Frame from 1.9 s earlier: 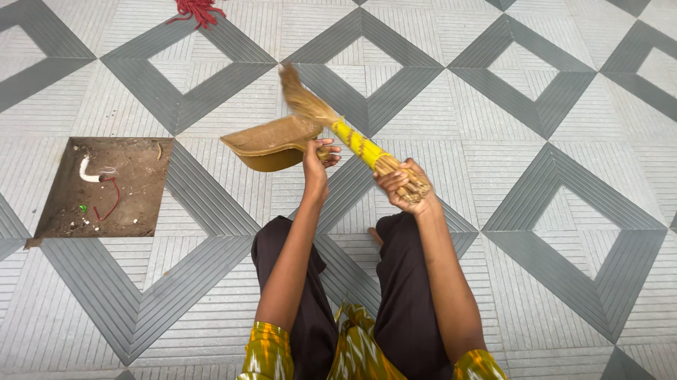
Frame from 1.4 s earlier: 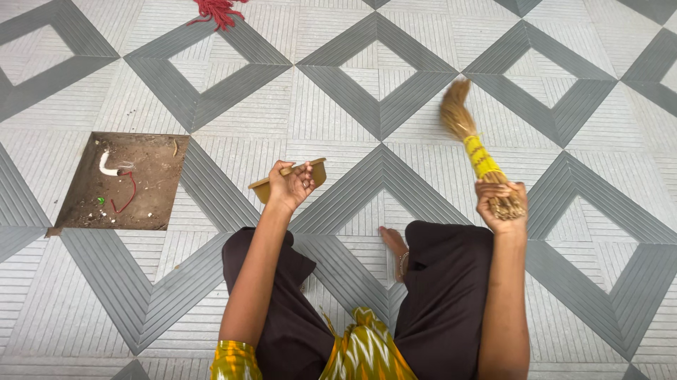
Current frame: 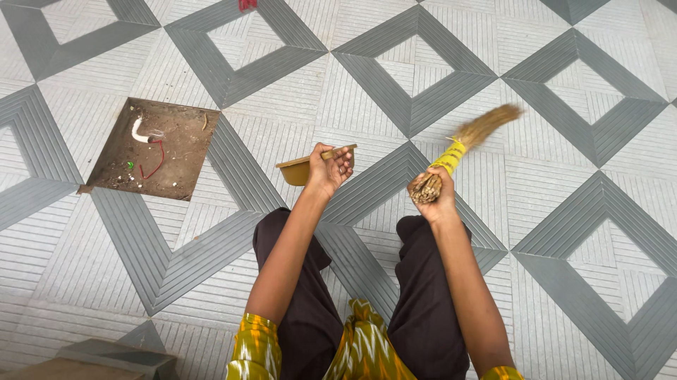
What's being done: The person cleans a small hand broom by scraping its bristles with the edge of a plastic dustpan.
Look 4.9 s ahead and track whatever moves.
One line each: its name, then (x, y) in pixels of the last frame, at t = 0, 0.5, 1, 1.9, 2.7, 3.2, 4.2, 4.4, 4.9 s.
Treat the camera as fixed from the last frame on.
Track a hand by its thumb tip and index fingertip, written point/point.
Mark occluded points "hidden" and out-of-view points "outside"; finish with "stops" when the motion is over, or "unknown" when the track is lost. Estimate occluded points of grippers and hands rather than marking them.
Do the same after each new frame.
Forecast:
tan plastic dustpan: (304, 168) (300, 172) (303, 171) (301, 171) (300, 152) (254, 152) (332, 169) (338, 167) (332, 168)
straw hand broom with yellow binding: (456, 151) (415, 146) (417, 146) (414, 147) (385, 151) (337, 147) (439, 144) stops
left hand: (328, 146)/(345, 151) (329, 145)/(345, 151) (334, 147)/(350, 153) (332, 148)/(348, 153) (332, 142)/(348, 146) (302, 133)/(311, 134) (371, 153)/(384, 164) stops
right hand: (431, 169)/(430, 171) (411, 179)/(407, 180) (415, 179)/(406, 183) (411, 179)/(404, 181) (370, 198)/(368, 201) (415, 184)/(386, 192) (431, 166)/(426, 167) stops

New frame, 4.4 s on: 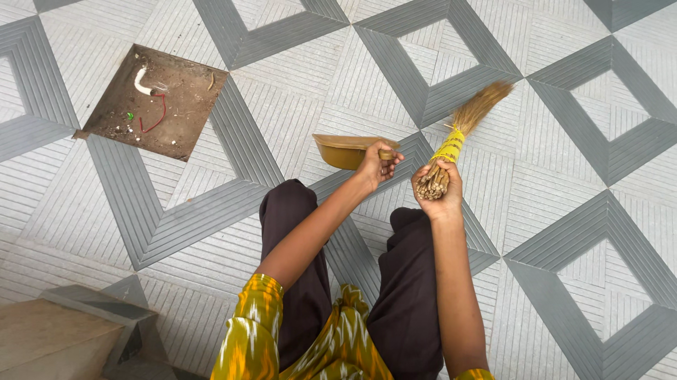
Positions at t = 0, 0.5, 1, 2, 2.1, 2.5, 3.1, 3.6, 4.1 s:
tan plastic dustpan: (349, 151) (344, 151) (341, 150) (279, 129) (261, 125) (288, 135) (321, 148) (319, 145) (301, 146)
straw hand broom with yellow binding: (455, 140) (455, 140) (456, 140) (374, 163) (353, 160) (364, 140) (559, 202) (524, 221) (418, 134)
left hand: (387, 146)/(398, 157) (382, 146)/(395, 158) (379, 142)/(392, 155) (316, 115)/(325, 118) (299, 110)/(306, 112) (310, 114)/(320, 116) (347, 132)/(361, 138) (351, 135)/(363, 141) (338, 132)/(352, 141)
right hand: (439, 162)/(438, 161) (443, 163)/(438, 163) (444, 163)/(439, 163) (359, 216)/(356, 221) (356, 221)/(354, 226) (435, 202)/(405, 203) (536, 194)/(529, 192) (487, 182)/(483, 186) (437, 172)/(418, 179)

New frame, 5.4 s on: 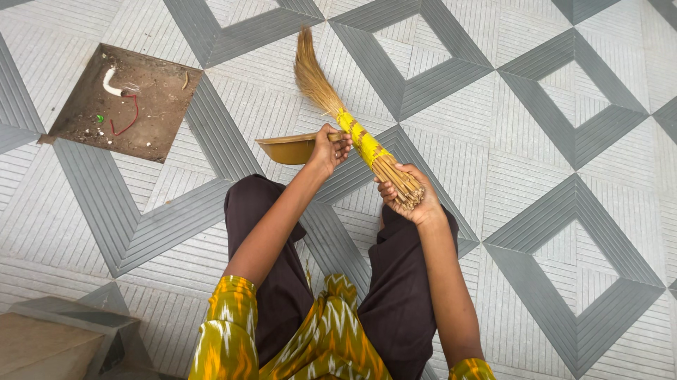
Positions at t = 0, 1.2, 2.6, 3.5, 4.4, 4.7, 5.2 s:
tan plastic dustpan: (292, 148) (294, 148) (306, 145) (334, 113) (285, 114) (279, 114) (281, 99)
straw hand broom with yellow binding: (349, 125) (351, 124) (486, 142) (439, 131) (384, 111) stops
left hand: (334, 129)/(348, 137) (336, 130)/(350, 139) (343, 137)/(356, 147) (366, 143)/(385, 135) (335, 125)/(349, 113) (333, 125)/(344, 110) (339, 133)/(347, 115)
right hand: (401, 165)/(378, 178) (403, 165)/(379, 180) (508, 175)/(479, 165) (418, 155)/(414, 156) (371, 198)/(368, 176) outside outside

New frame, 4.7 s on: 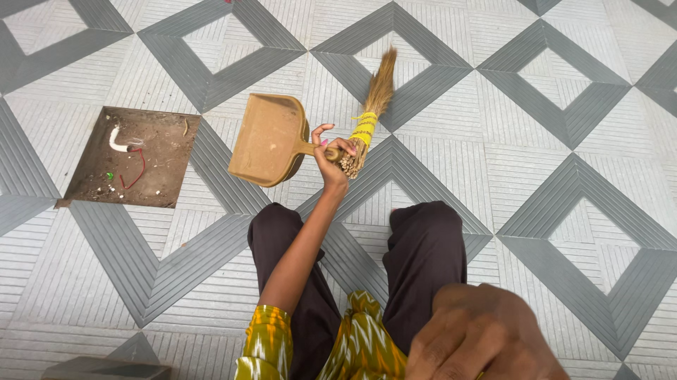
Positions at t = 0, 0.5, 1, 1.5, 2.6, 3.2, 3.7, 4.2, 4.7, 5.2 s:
tan plastic dustpan: (271, 140) (271, 127) (281, 127) (278, 120) (275, 122) (265, 120) (299, 142) (224, 80) (268, 153) (281, 139)
straw hand broom with yellow binding: (368, 120) (372, 118) (375, 121) (371, 115) (367, 117) (356, 123) (364, 128) (375, 126) (380, 128) (374, 125)
left hand: (323, 142)/(331, 126) (329, 148)/(335, 131) (340, 150)/(346, 133) (338, 142)/(357, 143) (340, 142)/(347, 129) (331, 142)/(340, 130) (330, 143)/(343, 139) (290, 113)/(297, 101) (298, 133)/(296, 142) (319, 141)/(315, 148)
right hand: outside outside outside (459, 376)/(433, 374) unknown

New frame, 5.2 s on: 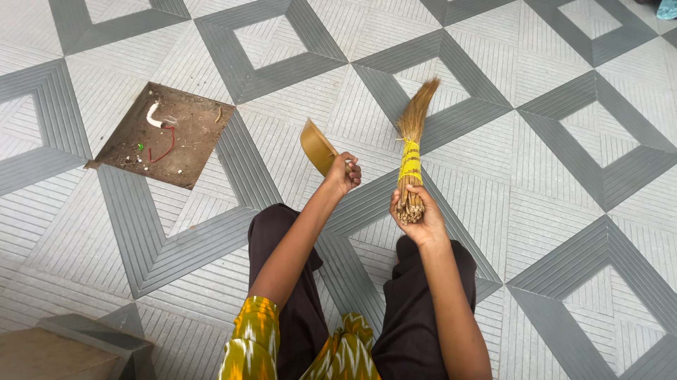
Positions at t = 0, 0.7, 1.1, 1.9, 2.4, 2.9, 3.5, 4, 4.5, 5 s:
tan plastic dustpan: (319, 148) (318, 150) (288, 137) (335, 155) (292, 154) (310, 157) (275, 105) (290, 136) (321, 150) (320, 161)
straw hand broom with yellow binding: (411, 152) (413, 152) (413, 156) (417, 138) (535, 204) (541, 225) (341, 180) (384, 141) (523, 198) (529, 223)
left hand: (355, 156)/(350, 162) (346, 154)/(347, 164) (320, 134)/(326, 140) (338, 168)/(338, 175) (308, 166)/(305, 171) (323, 165)/(322, 171) (306, 132)/(311, 137) (293, 144)/(298, 149) (330, 158)/(332, 164) (333, 164)/(333, 170)
right hand: (409, 187)/(402, 183) (419, 182)/(404, 180) (419, 181)/(404, 180) (459, 162)/(418, 159) (556, 215)/(549, 213) (523, 208)/(518, 212) (369, 210)/(346, 215) (441, 184)/(401, 183) (520, 205)/(513, 201) (510, 204)/(504, 208)

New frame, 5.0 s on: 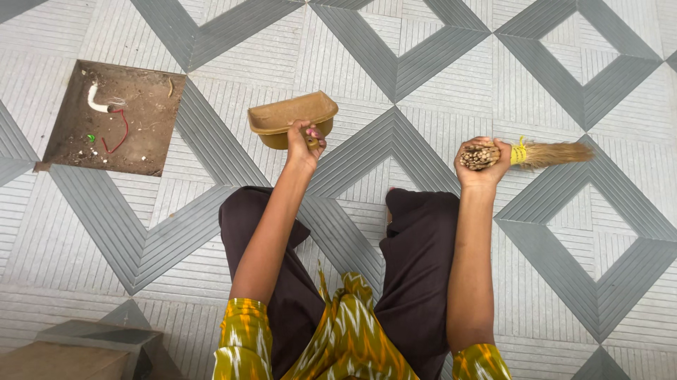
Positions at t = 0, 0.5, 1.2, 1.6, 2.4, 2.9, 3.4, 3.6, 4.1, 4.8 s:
tan plastic dustpan: (292, 118) (290, 117) (270, 114) (271, 112) (274, 112) (277, 112) (230, 93) (235, 91) (267, 102) (287, 104)
straw hand broom with yellow binding: (517, 154) (455, 124) (349, 118) (348, 114) (348, 116) (345, 115) (315, 137) (320, 141) (396, 97) (501, 155)
left hand: (307, 120)/(308, 127) (308, 116)/(308, 125) (302, 102)/(303, 110) (302, 100)/(304, 108) (305, 100)/(307, 108) (306, 99)/(308, 109) (276, 92)/(282, 99) (278, 91)/(284, 98) (291, 94)/(296, 103) (309, 100)/(311, 113)
right hand: (498, 137)/(492, 142) (429, 132)/(426, 136) (356, 151)/(347, 161) (356, 146)/(346, 156) (352, 148)/(344, 157) (347, 151)/(340, 159) (339, 171)/(328, 179) (373, 157)/(343, 172) (456, 119)/(421, 122) (488, 125)/(479, 126)

